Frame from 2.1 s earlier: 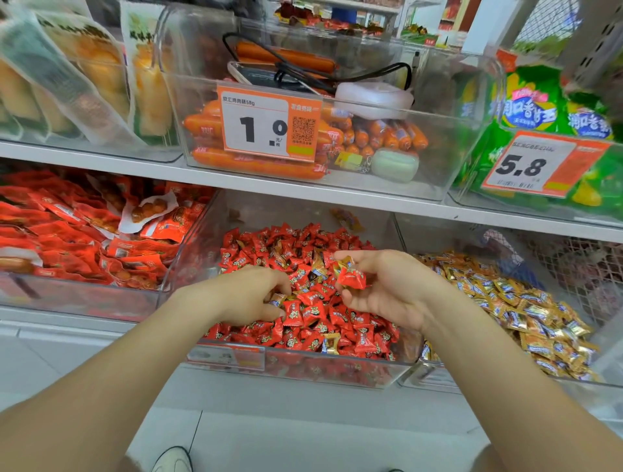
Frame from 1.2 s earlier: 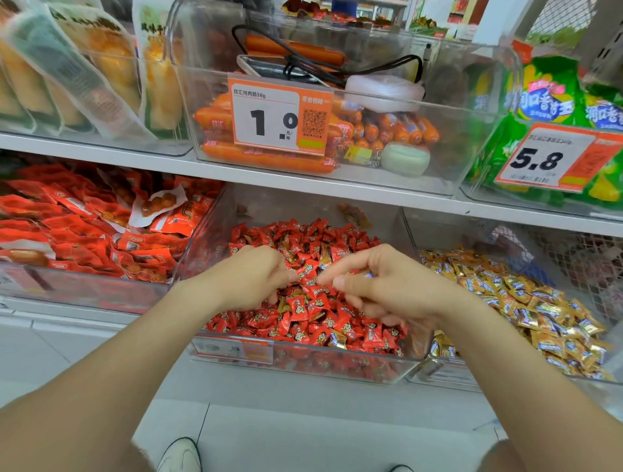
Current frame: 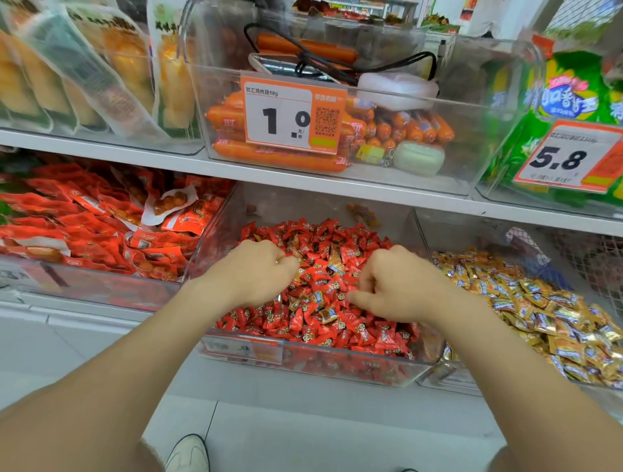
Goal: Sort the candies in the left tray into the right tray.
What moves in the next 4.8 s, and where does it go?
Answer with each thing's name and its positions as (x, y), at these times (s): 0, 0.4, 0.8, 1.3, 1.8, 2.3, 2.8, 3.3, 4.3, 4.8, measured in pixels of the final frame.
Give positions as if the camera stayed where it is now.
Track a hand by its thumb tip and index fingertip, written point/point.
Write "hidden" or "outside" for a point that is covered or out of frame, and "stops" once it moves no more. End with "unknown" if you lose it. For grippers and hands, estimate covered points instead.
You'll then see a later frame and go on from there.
bunch of gold-wrapped candies: hidden hidden hidden (357, 283) (363, 264) (371, 261) (373, 262) (381, 256) hidden hidden
bunch of gold-wrapped candies: hidden (290, 272) (293, 292) (287, 291) (291, 279) (302, 298) (297, 307) (296, 255) hidden hidden
left hand: (292, 259)/(269, 281) (283, 288)/(290, 287) (303, 316)/(313, 295) (298, 315)/(281, 300) (293, 289)/(300, 292) (314, 321)/(311, 304) (290, 308)/(300, 319) (323, 262)/(316, 261) (527, 333)/(505, 294) (313, 266)/(304, 270)
right hand: (348, 297)/(377, 300) (315, 328)/(308, 286) (314, 320)/(321, 310) (324, 285)/(363, 297) (348, 261)/(370, 286) (349, 261)/(349, 274) (353, 263)/(353, 274) (351, 241)/(347, 261) (565, 307)/(550, 299) (394, 279)/(373, 279)

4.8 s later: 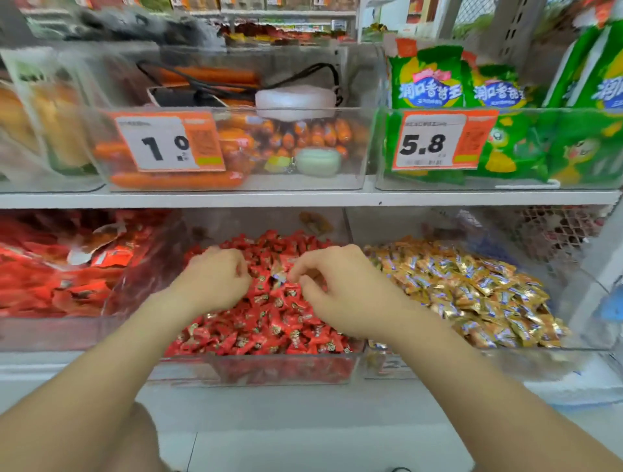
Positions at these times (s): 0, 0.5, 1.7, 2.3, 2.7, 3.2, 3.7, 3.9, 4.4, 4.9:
bunch of gold-wrapped candies: hidden hidden hidden (286, 282) (316, 265) hidden hidden hidden hidden hidden
bunch of gold-wrapped candies: hidden hidden hidden hidden (228, 295) (246, 301) (239, 292) (226, 272) (186, 265) (173, 309)
heap of red-wrapped candies: (268, 302) (254, 288) (233, 301) (201, 311) stops
left hand: (245, 278)/(239, 283) (223, 260)/(214, 262) (228, 291)/(246, 281) (262, 309)/(257, 302) (243, 305)/(248, 303) (227, 286)/(244, 288) (246, 299)/(243, 288) (229, 272)/(241, 259) (224, 271)/(191, 281) (197, 357)/(171, 342)
right hand: (308, 278)/(290, 282) (269, 282)/(270, 257) (281, 311)/(266, 263) (287, 286)/(282, 274) (310, 247)/(322, 256) (322, 300)/(298, 278) (287, 246)/(301, 278) (282, 253)/(259, 260) (301, 276)/(294, 283) (270, 303)/(280, 289)

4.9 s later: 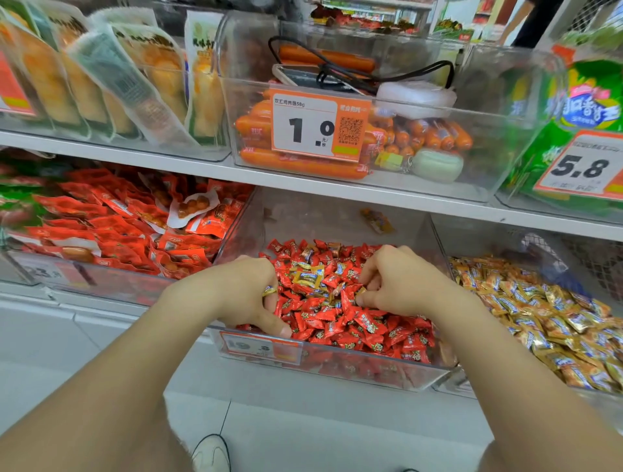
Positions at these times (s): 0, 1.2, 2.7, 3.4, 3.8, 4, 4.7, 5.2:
bunch of gold-wrapped candies: hidden hidden (351, 270) (378, 258) (382, 262) (381, 261) (385, 255) (507, 285)
bunch of gold-wrapped candies: (270, 289) (305, 277) (295, 280) (305, 289) (302, 276) (300, 251) (307, 242) (405, 281)
left hand: (290, 339)/(262, 320) (310, 290)/(308, 281) (309, 287)/(305, 279) (298, 298)/(316, 293) (309, 284)/(309, 288) (313, 252)/(311, 256) (331, 238)/(316, 259) (432, 281)/(424, 295)
right hand: (353, 299)/(364, 287) (343, 248)/(338, 258) (340, 282)/(357, 284) (363, 250)/(373, 267) (366, 253)/(373, 271) (366, 250)/(367, 261) (374, 258)/(399, 278) (500, 290)/(518, 293)

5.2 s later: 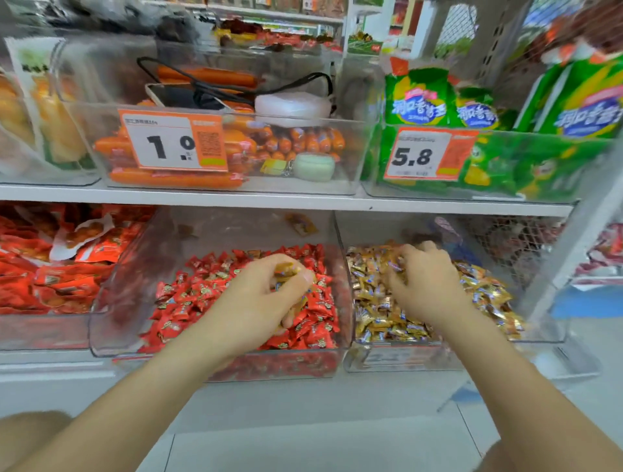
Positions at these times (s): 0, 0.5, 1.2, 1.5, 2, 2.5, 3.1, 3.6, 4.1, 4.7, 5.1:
bunch of gold-wrapped candies: hidden hidden hidden hidden hidden hidden hidden (269, 258) (273, 258) (265, 270) (266, 271)
bunch of gold-wrapped candies: hidden hidden hidden hidden hidden hidden (268, 299) hidden hidden (229, 269) (233, 268)
left hand: (310, 271)/(307, 285) (433, 290)/(415, 269) (231, 284)/(245, 274) (243, 295)/(238, 289) (254, 305)/(248, 299) (252, 269)/(247, 274) (267, 296)/(272, 296) (235, 258)/(210, 275) (226, 254)/(220, 259) (228, 275)/(238, 259) (229, 272)/(234, 263)
right hand: (392, 270)/(407, 270) (461, 274)/(450, 267) (320, 278)/(299, 271) (306, 270)/(292, 259) (278, 282)/(262, 280) (276, 284)/(298, 285) (275, 281)/(277, 285) (276, 244)/(272, 250) (257, 242)/(255, 246) (262, 290)/(254, 267) (257, 282)/(256, 267)

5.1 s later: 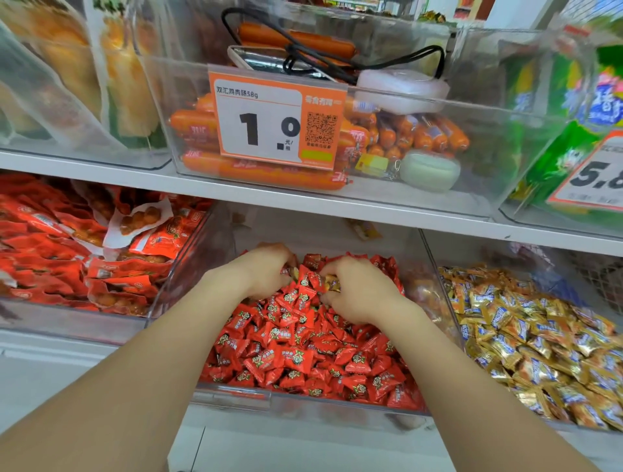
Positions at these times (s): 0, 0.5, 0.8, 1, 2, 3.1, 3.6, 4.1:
bunch of gold-wrapped candies: (331, 283) (347, 283) (354, 288) (350, 286) (332, 276) hidden hidden (333, 269)
bunch of gold-wrapped candies: (290, 272) (274, 269) (269, 270) hidden hidden hidden hidden hidden
left hand: (287, 277)/(291, 266) (296, 283)/(286, 280) (304, 287)/(272, 281) (289, 252)/(260, 277) (266, 277)/(266, 279) (292, 257)/(274, 258) (254, 292)/(262, 297) (270, 247)/(273, 249)
right hand: (320, 295)/(318, 277) (341, 279)/(335, 275) (350, 275)/(340, 283) (348, 264)/(339, 276) (325, 276)/(335, 281) (329, 278)/(334, 282) (343, 288)/(341, 298) (331, 263)/(332, 270)

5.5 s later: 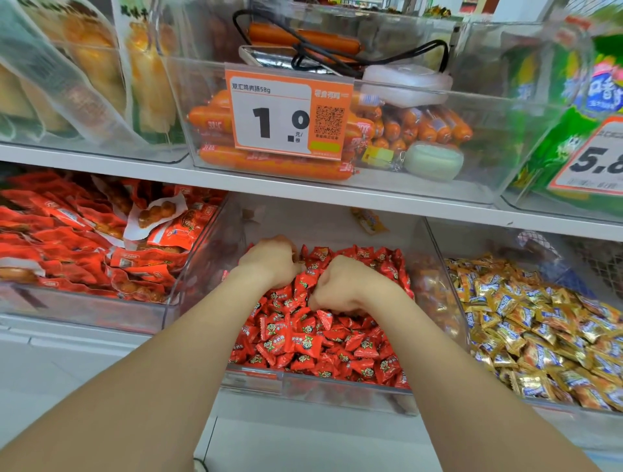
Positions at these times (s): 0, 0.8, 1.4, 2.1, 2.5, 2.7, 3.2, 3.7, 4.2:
heap of red-wrapped candies: (313, 319) (313, 319) (313, 319) (313, 319) (312, 302) (312, 302) (313, 290) (319, 311) (310, 311)
left hand: (306, 267)/(293, 262) (390, 273)/(371, 280) (546, 327)/(518, 295) (289, 286)/(247, 272) (285, 251)/(250, 252) (294, 240)/(277, 253) (319, 219)/(325, 245) (326, 330)/(306, 278) (291, 366)/(295, 289)
right hand: (314, 304)/(330, 308) (429, 257)/(425, 255) (562, 301)/(545, 288) (392, 294)/(382, 278) (327, 287)/(338, 244) (312, 284)/(329, 262) (330, 280)/(315, 251) (333, 352)/(309, 265) (323, 360)/(301, 284)

